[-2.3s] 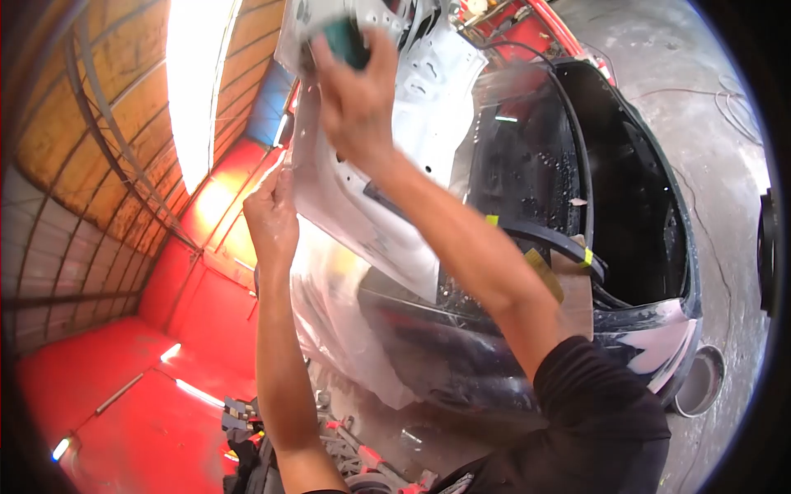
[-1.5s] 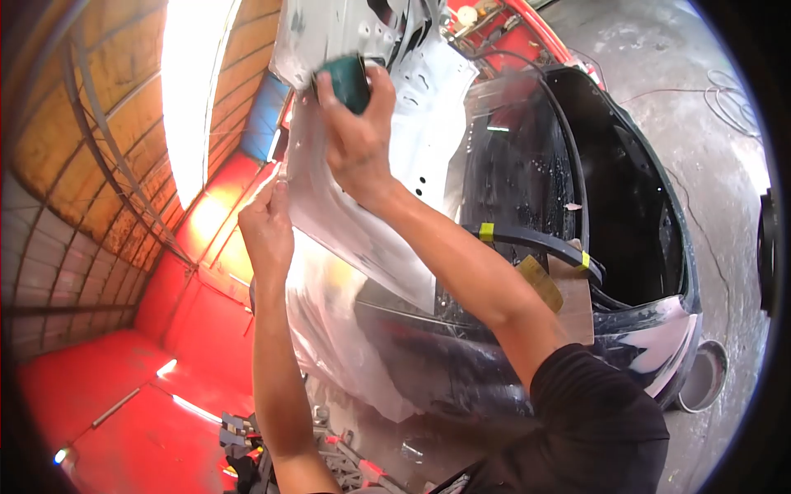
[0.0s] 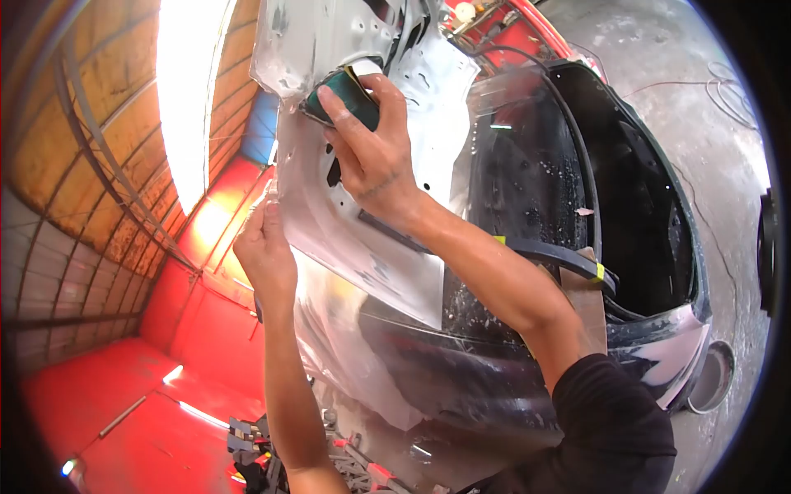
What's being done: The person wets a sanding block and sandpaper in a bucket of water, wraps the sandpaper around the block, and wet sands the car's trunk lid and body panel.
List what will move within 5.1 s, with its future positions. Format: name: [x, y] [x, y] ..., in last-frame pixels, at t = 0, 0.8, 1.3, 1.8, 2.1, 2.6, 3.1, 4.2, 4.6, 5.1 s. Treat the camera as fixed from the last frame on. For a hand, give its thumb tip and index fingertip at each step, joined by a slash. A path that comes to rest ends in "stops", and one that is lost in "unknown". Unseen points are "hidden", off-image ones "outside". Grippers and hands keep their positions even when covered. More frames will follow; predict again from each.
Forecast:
green sanding block wrapped in sandpaper: [344, 100] [302, 22] [296, 57] [306, 28] [304, 23] [335, 111] [332, 151] [318, 192] [319, 185] [311, 157]
left hand: [270, 203]/[277, 197] [272, 202]/[275, 191] [272, 202]/[277, 194] [277, 206]/[277, 198] [271, 202]/[280, 214] [271, 202]/[277, 198] stops
right hand: [341, 135]/[322, 97] [328, 55]/[286, 26] [314, 86]/[277, 68] [320, 85]/[291, 61] [323, 63]/[281, 34] [324, 152]/[313, 106] [310, 179]/[321, 140] [309, 232]/[324, 187] [314, 220]/[327, 175] [300, 195]/[321, 153]

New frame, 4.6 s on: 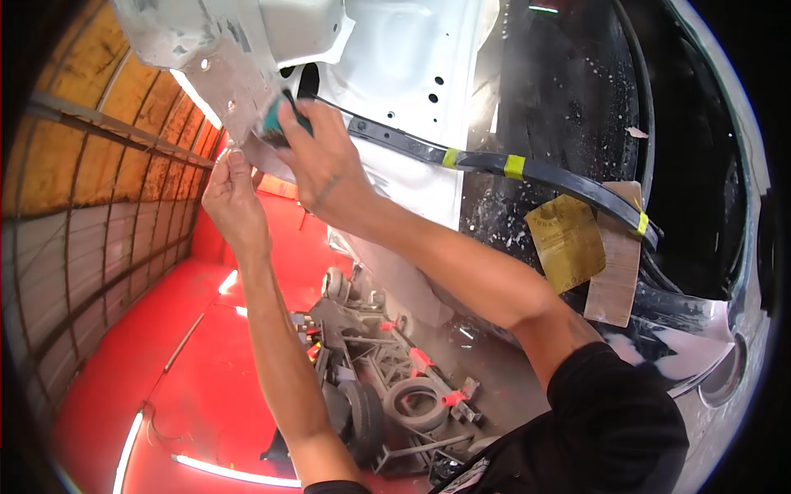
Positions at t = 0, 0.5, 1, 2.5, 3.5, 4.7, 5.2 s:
green sanding block wrapped in sandpaper: [281, 119] [259, 95] [293, 144] [266, 97] [339, 172] [466, 257] [469, 280]
left hand: [232, 146]/[248, 140] [234, 147]/[247, 140] [232, 152]/[248, 144] [235, 154]/[246, 143] [234, 152]/[240, 139] [329, 145]/[252, 166] [319, 136]/[236, 159]
right hand: [285, 156]/[285, 106] [258, 140]/[268, 87] [293, 171]/[297, 126] [263, 140]/[273, 87] [340, 203]/[340, 157] [462, 281]/[466, 242] [468, 299]/[470, 266]

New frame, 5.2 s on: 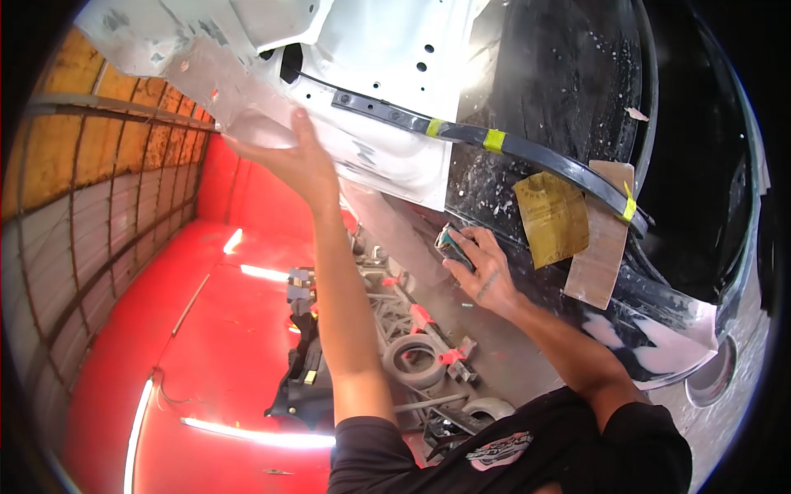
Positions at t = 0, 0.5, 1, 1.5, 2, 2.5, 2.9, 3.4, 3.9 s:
green sanding block wrapped in sandpaper: [454, 246] [451, 248] [409, 199] [305, 109] [303, 109] [306, 110] [321, 121] [302, 110] [492, 205]
left hand: [304, 110]/[226, 136] [277, 103]/[209, 125] [306, 158]/[273, 149] [267, 137]/[245, 124] [265, 138]/[243, 125] [265, 136]/[243, 124] [268, 137]/[248, 123] [266, 138]/[245, 124] [394, 221]/[374, 202]
right hand: [452, 264]/[454, 232] [452, 265]/[453, 235] [410, 222]/[407, 183] [329, 122]/[300, 120] [327, 117]/[295, 117] [327, 128]/[299, 123] [347, 129]/[317, 128] [327, 125]/[296, 120] [495, 215]/[494, 189]

